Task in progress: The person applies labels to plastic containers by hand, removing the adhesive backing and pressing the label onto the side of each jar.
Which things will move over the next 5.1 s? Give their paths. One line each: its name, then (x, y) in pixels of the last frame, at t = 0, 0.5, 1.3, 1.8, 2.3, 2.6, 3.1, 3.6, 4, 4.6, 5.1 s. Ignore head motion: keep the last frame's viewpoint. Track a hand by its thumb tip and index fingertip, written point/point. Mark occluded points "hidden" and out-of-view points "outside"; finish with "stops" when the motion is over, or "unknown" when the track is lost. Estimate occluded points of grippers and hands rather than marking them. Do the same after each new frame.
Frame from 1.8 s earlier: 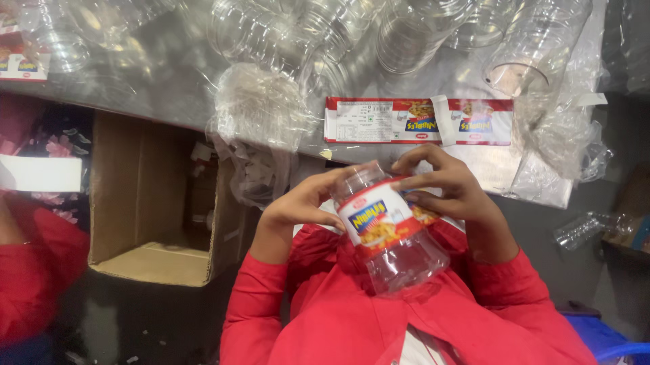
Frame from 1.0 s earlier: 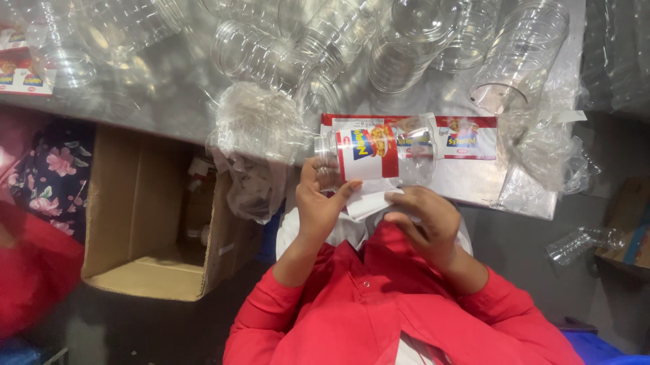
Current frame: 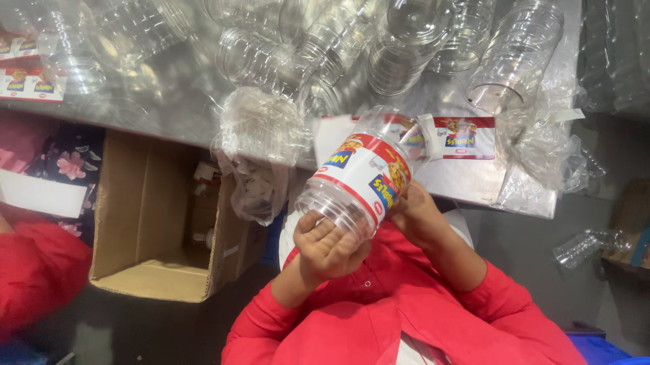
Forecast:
clear plastic jar: (364, 174) (146, 199) (206, 205) (206, 205) (206, 205) (206, 205) (206, 205) (206, 205) (206, 205) hidden hidden
red Nibbles label: (364, 177) (139, 201) (205, 212) (205, 212) (205, 212) (205, 212) (205, 212) (205, 212) (205, 212) hidden hidden
red Nibbles label: (442, 138) (390, 155) (375, 219) (387, 208) (392, 211) (388, 222) (399, 232) (446, 180) (412, 219) (381, 223) (388, 204)
left hand: (361, 229)/(363, 223) (224, 193)/(152, 189) (366, 214)/(368, 192) (347, 204)/(349, 188) (358, 202)/(355, 187) (364, 205)/(363, 203) (391, 231)/(394, 207) (346, 205)/(345, 206) (359, 206)/(359, 200) (364, 204)/(365, 190) (279, 190)/(284, 186)
right hand: (390, 194)/(377, 176) (408, 192)/(413, 180) (377, 222)/(376, 208) (402, 203)/(397, 192) (403, 204)/(396, 195) (392, 218)/(384, 211) (418, 229)/(423, 212) (523, 168)/(571, 145) (382, 215)/(380, 192) (379, 212)/(376, 199) (408, 198)/(403, 192)

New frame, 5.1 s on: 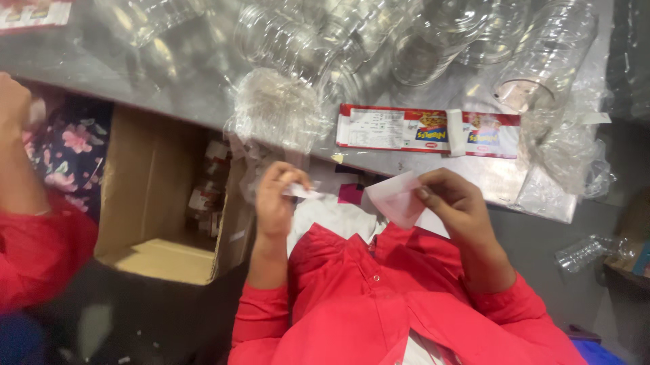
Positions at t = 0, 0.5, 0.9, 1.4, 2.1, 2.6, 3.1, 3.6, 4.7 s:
clear plastic jar: (280, 43) (280, 43) (280, 43) (271, 48) (397, 252) (395, 249) (394, 175) (383, 160) (196, 196)
red Nibbles label: (401, 201) (393, 211) (369, 190) (579, 240) (391, 254) (395, 236) (372, 164) (375, 161) (205, 189)
left hand: (289, 178)/(295, 174) (321, 186)/(310, 169) (351, 184)/(354, 153) (270, 75)/(245, 66) (344, 249)/(387, 193) (353, 250)/(384, 192) (356, 194)/(343, 169) (369, 185)/(348, 159) (240, 164)/(259, 143)
right hand: (422, 195)/(418, 189) (404, 191)/(396, 179) (405, 216)/(399, 192) (615, 210)/(582, 206) (406, 242)/(392, 229) (419, 225)/(404, 212) (400, 204)/(402, 185) (382, 227)/(394, 205) (397, 165)/(406, 139)

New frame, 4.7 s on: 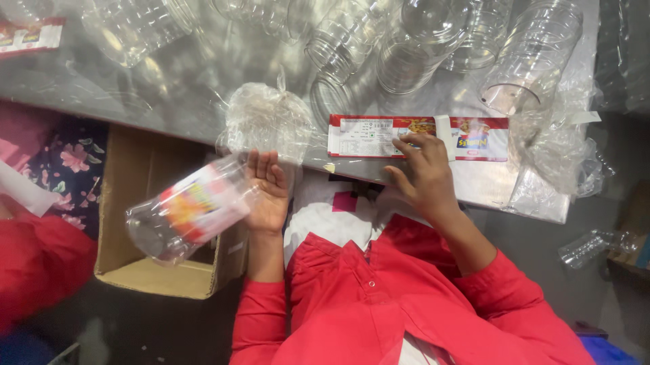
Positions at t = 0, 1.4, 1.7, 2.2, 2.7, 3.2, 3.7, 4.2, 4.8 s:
clear plastic jar: (191, 210) (205, 216) (205, 216) (205, 216) (205, 216) (205, 216) hidden hidden hidden
red Nibbles label: (200, 203) (203, 216) (203, 216) (203, 216) (203, 216) (203, 216) hidden hidden hidden
red Nibbles label: (418, 138) (398, 183) (400, 169) (423, 170) (424, 169) (418, 171) (426, 172) (468, 177) (384, 228)
left hand: (234, 176)/(251, 154) (349, 208)/(352, 190) (369, 203)/(368, 186) (373, 202)/(381, 188) (374, 207)/(376, 196) (383, 201)/(379, 189) (329, 188)/(336, 181) (341, 199)/(343, 191) (373, 212)/(377, 200)
right hand: (389, 169)/(396, 142) (376, 214)/(380, 181) (391, 214)/(388, 200) (391, 208)/(389, 201) (393, 209)/(387, 200) (395, 204)/(391, 194) (442, 188)/(445, 175) (584, 176)/(595, 172) (388, 222)/(385, 210)

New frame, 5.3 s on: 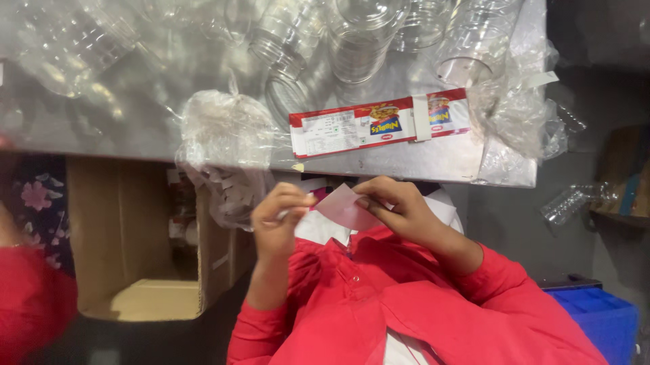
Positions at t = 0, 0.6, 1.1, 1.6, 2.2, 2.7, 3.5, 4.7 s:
clear plastic jar: (289, 35) (289, 35) (289, 35) (280, 42) (348, 223) (368, 246) (344, 160) (333, 163)
red Nibbles label: (347, 208) (362, 204) (372, 207) (388, 220) (494, 181) (373, 239) (321, 155) (334, 166)
left hand: (312, 212)/(308, 202) (255, 195)/(264, 193) (267, 190)/(255, 176) (290, 100)/(263, 79) (286, 185)/(301, 184) (320, 255)/(343, 201) (323, 194)/(297, 165) (330, 212)/(307, 190)
right hand: (363, 205)/(357, 195) (380, 198)/(373, 192) (378, 183)/(365, 174) (418, 204)/(409, 180) (467, 164)/(458, 155) (382, 213)/(370, 205) (358, 204)/(355, 182) (363, 187)/(389, 116)

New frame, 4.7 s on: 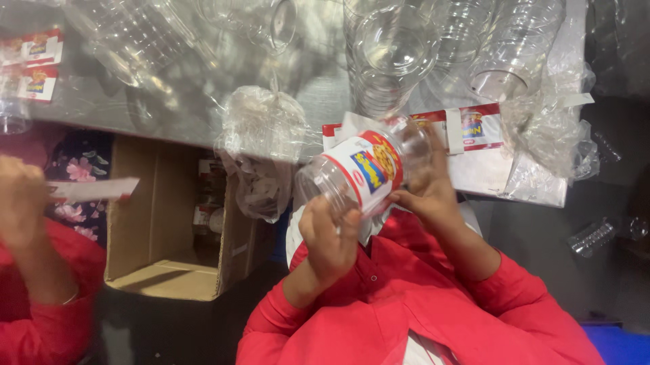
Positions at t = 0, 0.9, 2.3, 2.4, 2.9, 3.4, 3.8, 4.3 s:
clear plastic jar: (366, 167) (193, 242) stops
red Nibbles label: (366, 170) (188, 241) stops
red Nibbles label: (437, 130) (363, 201) (449, 179) (449, 164) (368, 218) (379, 201) (366, 212) (376, 222)
left hand: (358, 215)/(338, 191) (357, 196)/(358, 185) (345, 196)/(341, 189) (340, 200)/(337, 191) (366, 205)/(370, 189) (334, 191)/(339, 190) (329, 178)/(339, 183) (375, 203)/(376, 193)
right hand: (392, 194)/(425, 126) (372, 237)/(370, 224) (565, 158)/(555, 146) (571, 154)/(591, 134) (376, 217)/(373, 204) (402, 196)/(397, 189) (393, 209)/(387, 201) (389, 214)/(382, 205)

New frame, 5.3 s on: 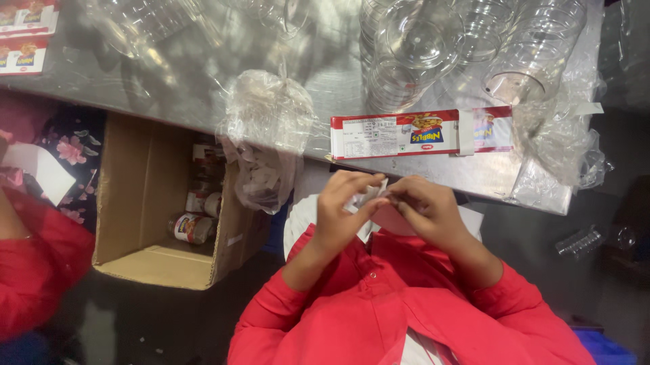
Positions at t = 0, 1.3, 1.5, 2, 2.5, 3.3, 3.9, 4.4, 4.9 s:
clear plastic jar: (411, 56) (411, 56) (411, 56) (411, 56) (407, 74) (401, 240) (394, 244) (398, 173) (393, 139)
red Nibbles label: (394, 215) (406, 196) (413, 208) (399, 187) (537, 247) (394, 241) (396, 238) (371, 159) (378, 144)
left hand: (380, 203)/(376, 182) (248, 166)/(253, 157) (247, 164)/(245, 152) (375, 177)/(372, 142) (391, 124)/(362, 68) (333, 217)/(373, 203) (343, 240)/(371, 201) (354, 189)/(345, 158) (367, 172)/(347, 150)
right hand: (398, 202)/(393, 191) (429, 198)/(421, 192) (431, 196)/(423, 190) (413, 203)/(413, 182) (580, 242)/(568, 211) (405, 225)/(398, 214) (413, 219)/(405, 209) (402, 203)/(413, 165) (398, 204)/(407, 184)

